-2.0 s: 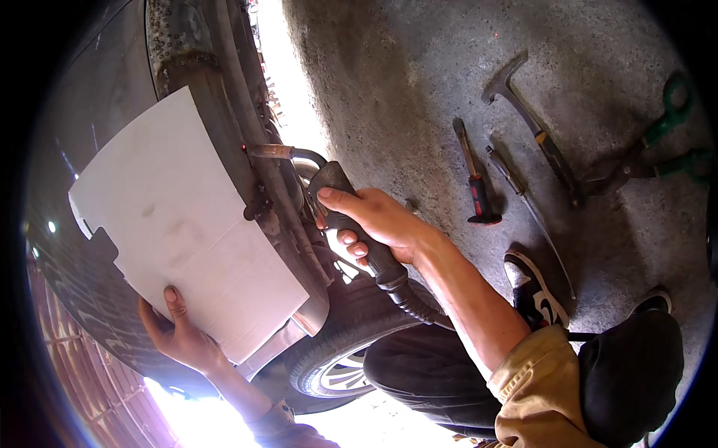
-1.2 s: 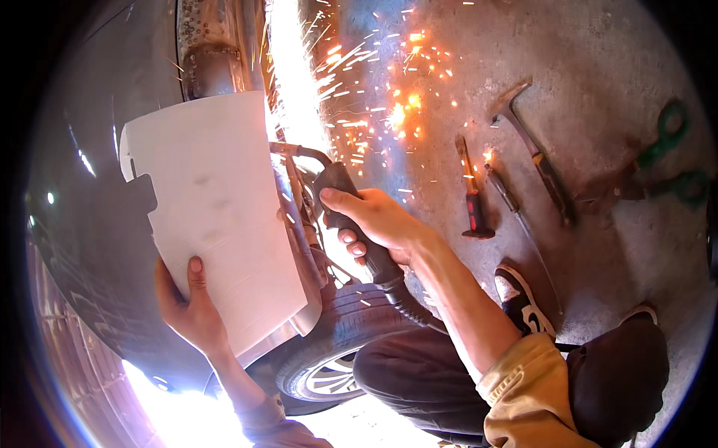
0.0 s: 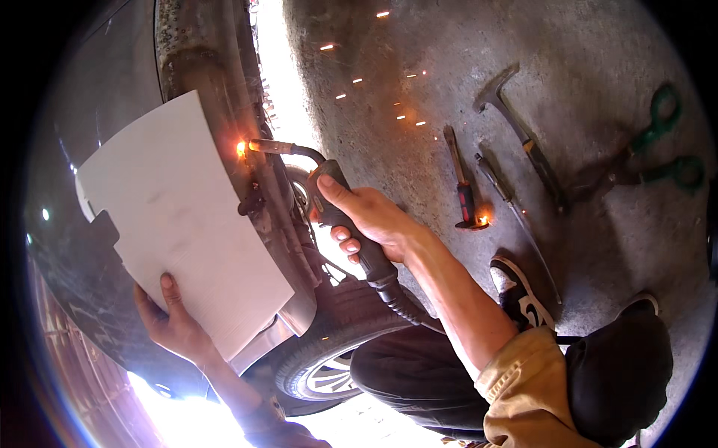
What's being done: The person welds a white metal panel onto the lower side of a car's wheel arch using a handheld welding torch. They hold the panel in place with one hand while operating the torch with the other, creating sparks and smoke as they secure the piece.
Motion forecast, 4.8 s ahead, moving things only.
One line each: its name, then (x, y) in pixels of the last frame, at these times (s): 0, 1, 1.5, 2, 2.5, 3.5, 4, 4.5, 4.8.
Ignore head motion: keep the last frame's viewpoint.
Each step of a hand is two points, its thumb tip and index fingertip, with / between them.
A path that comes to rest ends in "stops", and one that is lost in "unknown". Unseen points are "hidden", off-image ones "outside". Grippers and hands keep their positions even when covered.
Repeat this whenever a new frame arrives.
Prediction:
white cardboard panel: (186, 222) (189, 218) (195, 217) (208, 216) (206, 214) (190, 212) (210, 238) (255, 255) (188, 272)
black welding torch: (342, 211) (338, 208) (338, 209) (334, 207) (334, 206) (341, 203) (439, 85) hidden hidden
pick hammer with black and yellow handle: (523, 137) (523, 137) (523, 137) (523, 137) (523, 137) (523, 137) (523, 137) (523, 137) (513, 125)
left hand: (161, 271)/(140, 272) (165, 269)/(142, 266) (170, 267)/(149, 264) (185, 257)/(161, 251) (183, 255)/(159, 248) (167, 261)/(145, 259) (185, 275)/(171, 280) (214, 278)/(194, 280) (167, 312)/(171, 307)
right hand: (321, 178)/(321, 223) (331, 164)/(321, 223) (327, 165)/(322, 225) (321, 162)/(320, 223) (322, 161)/(321, 220) (336, 158)/(328, 218) (416, 95)/(445, 88) (579, 43)/(592, 40) (518, 136)/(521, 119)

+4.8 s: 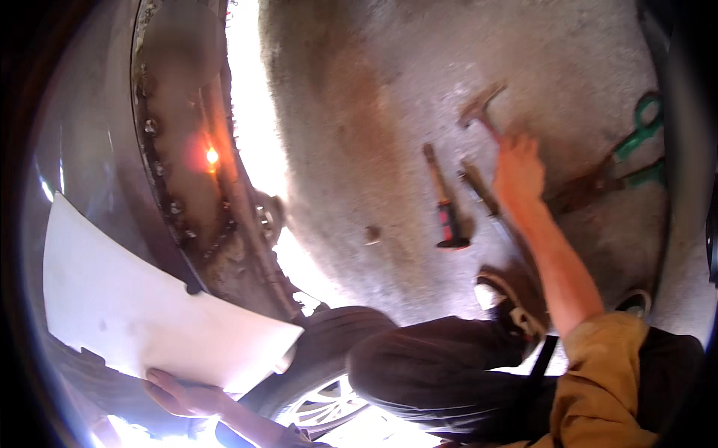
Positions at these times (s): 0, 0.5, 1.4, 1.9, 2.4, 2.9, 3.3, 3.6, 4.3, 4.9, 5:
white cardboard panel: (157, 319) (100, 335) (114, 317) (113, 321) (112, 316) (113, 315) (110, 316) (110, 315) (111, 311) stops
pick hammer with black and yellow handle: (507, 151) (284, 218) (284, 200) (271, 178) (289, 233) (303, 235) (280, 248) (279, 241) (295, 247) stops
left hand: (143, 371)/(144, 360) (115, 360)/(86, 355) (96, 348)/(103, 335) (96, 347)/(99, 333) (93, 344)/(96, 331) (94, 342)/(94, 329) (93, 342)/(93, 330) (93, 342)/(94, 327) stops
right hand: (504, 159)/(508, 143) (283, 207)/(282, 239) (283, 176)/(279, 207) (261, 142)/(260, 180) (284, 215)/(287, 242) (292, 209)/(282, 239) (269, 230)/(270, 255) (266, 221)/(269, 250) (280, 231)/(278, 257) (274, 230)/(280, 250) (283, 233)/(289, 253)

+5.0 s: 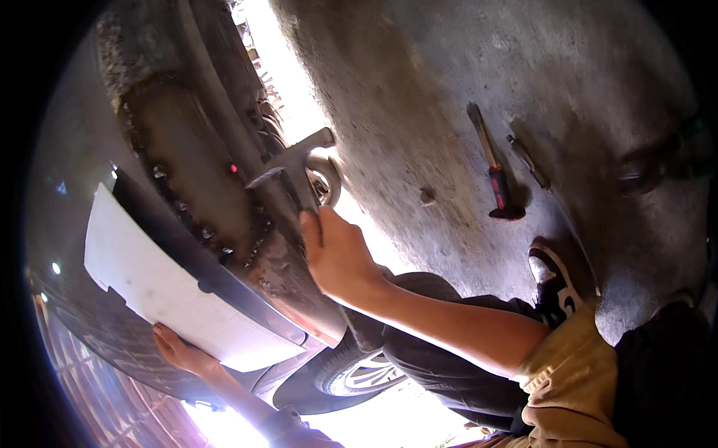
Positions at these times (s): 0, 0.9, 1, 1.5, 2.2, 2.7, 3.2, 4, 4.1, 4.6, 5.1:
white cardboard panel: (168, 297) (272, 285) (277, 296) (208, 305) (198, 292) (211, 286) (226, 268) (209, 268) (210, 266) (216, 266) (229, 264)
black welding torch: hidden hidden hidden (444, 83) (368, 233) (370, 240) (367, 243) (367, 245) (366, 244) (365, 250) (357, 242)
pick hammer with black and yellow handle: (315, 224) (527, 103) stops
left hand: (151, 328)/(155, 314) (265, 335)/(255, 314) (274, 347)/(260, 330) (226, 358)/(218, 339) (212, 361)/(201, 344) (227, 360)/(211, 340) (237, 337)/(217, 322) (207, 342)/(193, 328) (209, 339)/(194, 326) (214, 339)/(198, 325) (226, 323)/(215, 312)

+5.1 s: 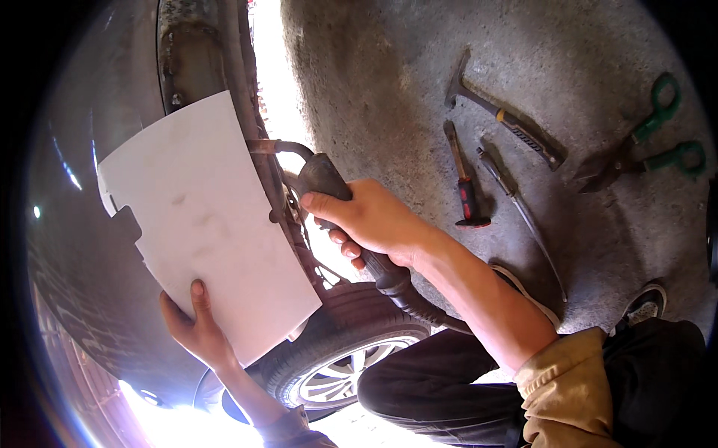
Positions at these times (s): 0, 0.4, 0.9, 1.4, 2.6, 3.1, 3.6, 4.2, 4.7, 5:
white cardboard panel: (208, 224) (210, 224) (191, 224) (193, 225) (215, 222) (194, 227) (199, 227) (217, 222) stops
left hand: (193, 278)/(182, 275) (197, 280)/(183, 278) (182, 288)/(165, 283) (178, 292)/(167, 287) (204, 280)/(190, 276) (179, 293)/(165, 288) (184, 291)/(168, 286) (205, 278)/(191, 277) stops
right hand: (304, 200)/(327, 228) (308, 202)/(328, 227) (314, 185)/(331, 227) (322, 171)/(333, 230) (312, 179)/(342, 228) (325, 178)/(338, 235) (319, 174)/(330, 232) (320, 176)/(333, 231) (320, 174)/(339, 230) (320, 176)/(342, 231)

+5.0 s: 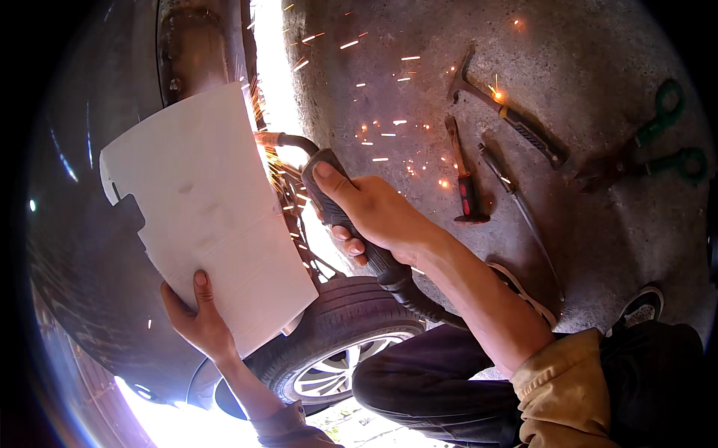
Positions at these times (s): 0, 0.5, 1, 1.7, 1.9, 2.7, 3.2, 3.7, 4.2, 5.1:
white cardboard panel: (208, 212) (203, 212) (188, 221) (200, 216) (204, 215) (210, 213) (210, 206) (185, 215) (188, 217) (203, 209)
left hand: (195, 270)/(183, 269) (191, 271)/(179, 270) (177, 290)/(163, 285) (186, 283)/(171, 277) (193, 279)/(177, 274) (201, 274)/(188, 271) (201, 260)/(196, 262) (176, 281)/(170, 277) (179, 285)/(170, 280) (195, 272)/(182, 270)

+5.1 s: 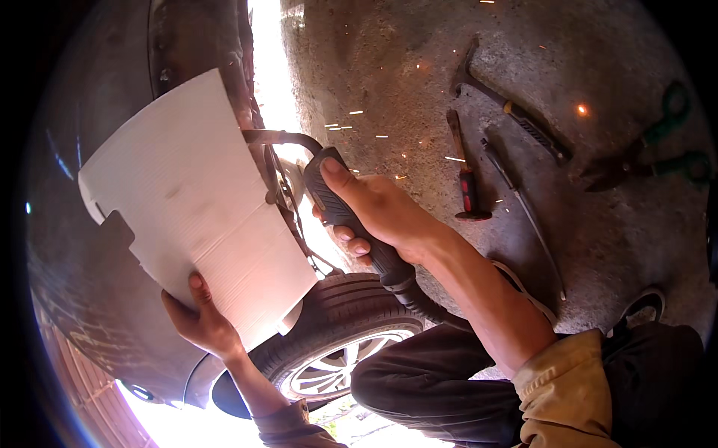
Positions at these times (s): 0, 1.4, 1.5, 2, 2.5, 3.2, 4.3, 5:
white cardboard panel: (197, 206) (197, 207) (185, 213) (188, 215) (202, 214) (187, 220) (202, 213) (190, 218)
left hand: (189, 273)/(177, 270) (191, 275)/(181, 273) (179, 284)/(169, 280) (181, 286)/(169, 280) (194, 277)/(182, 276) (182, 291)/(171, 286) (193, 278)/(182, 274) (186, 290)/(175, 284)

